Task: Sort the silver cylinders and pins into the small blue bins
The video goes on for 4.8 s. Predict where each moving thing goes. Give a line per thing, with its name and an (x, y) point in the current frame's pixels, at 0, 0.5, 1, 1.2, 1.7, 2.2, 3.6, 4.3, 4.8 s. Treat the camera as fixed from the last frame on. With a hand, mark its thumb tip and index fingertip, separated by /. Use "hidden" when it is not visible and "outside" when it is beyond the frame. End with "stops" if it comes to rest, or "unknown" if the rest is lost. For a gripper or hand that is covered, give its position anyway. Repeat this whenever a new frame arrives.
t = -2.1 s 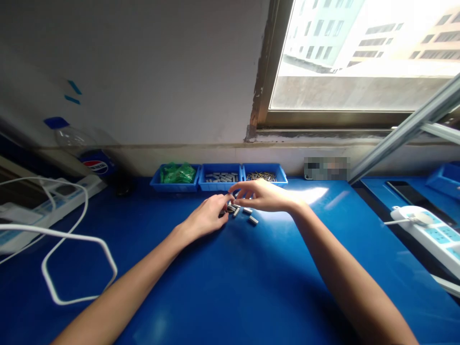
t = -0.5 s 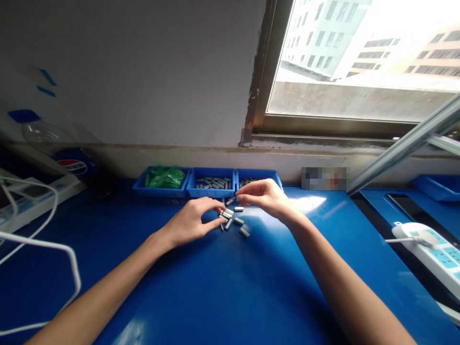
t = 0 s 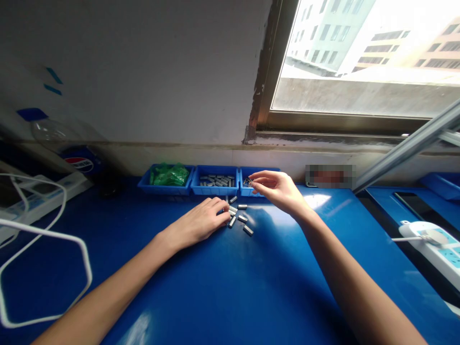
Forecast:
silver cylinder: (243, 218) (243, 218) (243, 218) (243, 218) (243, 218) (243, 218) (241, 216) (232, 201) (220, 190)
left hand: (226, 220)/(229, 221) (229, 203)/(230, 202) (230, 204)/(222, 201) (231, 206)/(224, 203) (225, 210)/(225, 205) (219, 218)/(226, 219) (225, 202)/(225, 200) (233, 210)/(230, 202) (224, 195)/(221, 189)
right hand: (250, 185)/(248, 181) (240, 206)/(235, 202) (234, 209)/(229, 199) (234, 205)/(232, 201) (241, 193)/(242, 191) (238, 197)/(237, 195) (243, 219)/(239, 216) (237, 199)/(239, 198) (243, 203)/(241, 200)

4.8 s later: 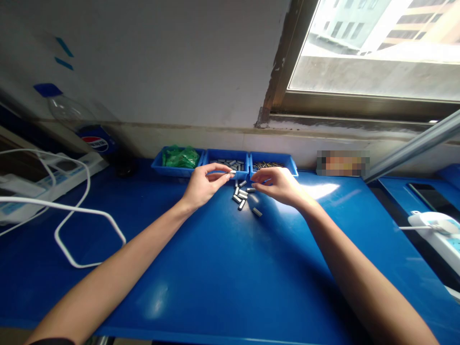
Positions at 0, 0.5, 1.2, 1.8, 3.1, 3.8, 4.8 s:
silver cylinder: (257, 212) (257, 212) (257, 212) (257, 212) (257, 179) (242, 187) hidden
silver cylinder: (251, 190) (251, 192) (250, 186) (243, 184) hidden hidden hidden
left hand: (236, 176)/(232, 172) (236, 181)/(236, 179) (244, 190)/(245, 183) (243, 186)/(239, 182) (241, 185)/(241, 184) (244, 187)/(240, 186) (236, 180)/(237, 179)
right hand: (253, 186)/(251, 183) (257, 193)/(250, 193) (255, 190)/(252, 187) (248, 194)/(252, 186) (253, 183)/(258, 181) (245, 189)/(245, 185) (250, 200)/(248, 198)

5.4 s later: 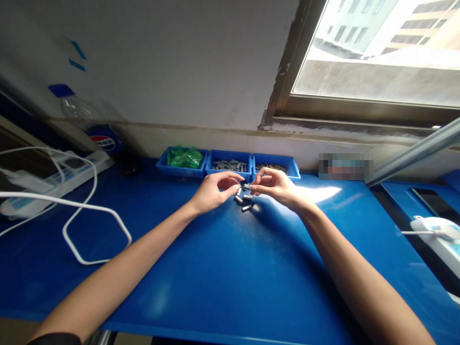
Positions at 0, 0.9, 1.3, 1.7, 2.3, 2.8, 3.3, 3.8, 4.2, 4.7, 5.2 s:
silver cylinder: (247, 198) (247, 198) (247, 198) (247, 198) (247, 198) (248, 197) (249, 197) (249, 183) (244, 187) (241, 180) hidden
left hand: (242, 188)/(244, 182) (231, 171)/(230, 169) (236, 176)/(236, 174) (241, 183)/(241, 182) (248, 191)/(249, 189) (233, 172)/(232, 161) (237, 177)/(237, 176) (240, 181)/(240, 180) (247, 190)/(246, 184) (241, 180)/(242, 177) (239, 178)/(241, 172)
right hand: (249, 189)/(258, 185) (254, 192)/(245, 191) (255, 192)/(251, 193) (250, 195)/(255, 192) (250, 197)/(252, 190) (249, 202)/(247, 197) (252, 199)/(250, 197) (252, 185)/(255, 182) (250, 187)/(251, 181) (247, 191)/(249, 183) (246, 207)/(245, 205)

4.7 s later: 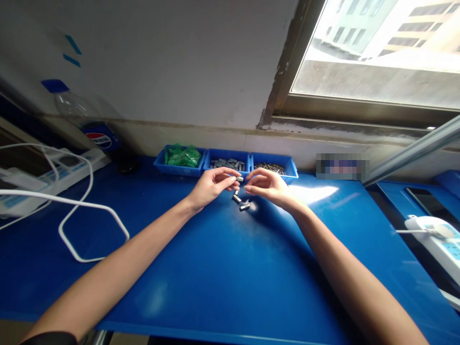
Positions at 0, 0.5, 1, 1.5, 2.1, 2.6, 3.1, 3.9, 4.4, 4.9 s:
silver cylinder: (244, 206) (244, 204) (250, 180) (246, 180) (241, 184) hidden hidden hidden hidden hidden
silver cylinder: (236, 198) (236, 198) (236, 198) (236, 198) (236, 198) (236, 197) (244, 196) (244, 180) (241, 183) (228, 163)
left hand: (240, 179)/(240, 176) (237, 177)/(240, 171) (237, 176)/(237, 176) (241, 182)/(241, 181) (243, 185)/(242, 182) (232, 173)/(232, 161) (234, 174)/(236, 170) (241, 182)/(241, 179) (243, 183)/(241, 182) (229, 169)/(228, 161)
right hand: (245, 190)/(247, 182) (244, 207)/(244, 204) (250, 182)/(251, 185) (251, 182)/(249, 182) (244, 188)/(245, 183) (237, 201)/(229, 194) (245, 199)/(234, 197) (249, 187)/(251, 181) (243, 190)/(247, 184) (239, 196)/(233, 193)

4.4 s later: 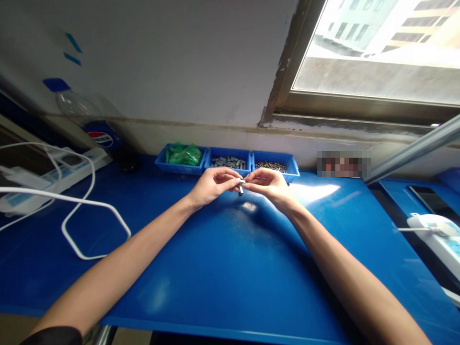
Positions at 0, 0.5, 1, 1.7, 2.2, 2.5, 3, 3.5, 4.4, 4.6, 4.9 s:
silver cylinder: (242, 181) (229, 161) hidden hidden hidden hidden hidden hidden hidden hidden hidden
silver cylinder: (241, 191) (239, 188) (243, 192) (244, 184) (238, 181) (226, 161) hidden hidden hidden hidden hidden
silver cylinder: hidden hidden (240, 182) hidden hidden hidden (243, 186) (241, 182) (228, 172) hidden hidden
left hand: (244, 181)/(242, 180) (231, 167)/(230, 159) (231, 168)/(234, 165) (239, 189)/(241, 185) (238, 183)/(235, 180) (227, 166)/(224, 160) (228, 176)/(230, 176) (233, 181)/(235, 177) (229, 172)/(228, 169) (231, 177)/(230, 183) (238, 188)/(236, 192)
right hand: (244, 188)/(249, 182) (240, 194)/(235, 191) (245, 194)/(238, 191) (249, 189)/(249, 184) (245, 188)/(243, 182) (242, 189)/(237, 186) (245, 189)/(239, 189) (246, 184)/(249, 180) (246, 181)/(247, 183) (247, 183)/(262, 195) (246, 192)/(256, 201)

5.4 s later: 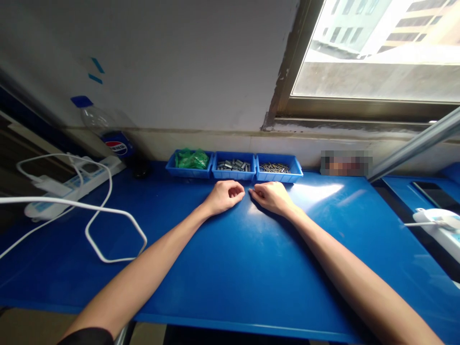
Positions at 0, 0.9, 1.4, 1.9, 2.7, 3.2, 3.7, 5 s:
left hand: (244, 194)/(244, 196) (243, 188)/(244, 189) (228, 175)/(235, 173) (229, 181)/(233, 184) (243, 193)/(242, 191) (243, 193)/(245, 186) (241, 187)/(242, 182) (229, 197)/(234, 189)
right hand: (251, 191)/(260, 200) (251, 190)/(260, 199) (257, 183)/(265, 195) (253, 185)/(256, 179) (254, 188)/(258, 188) (256, 188)/(258, 191) (254, 183)/(255, 181) (251, 190)/(248, 190)

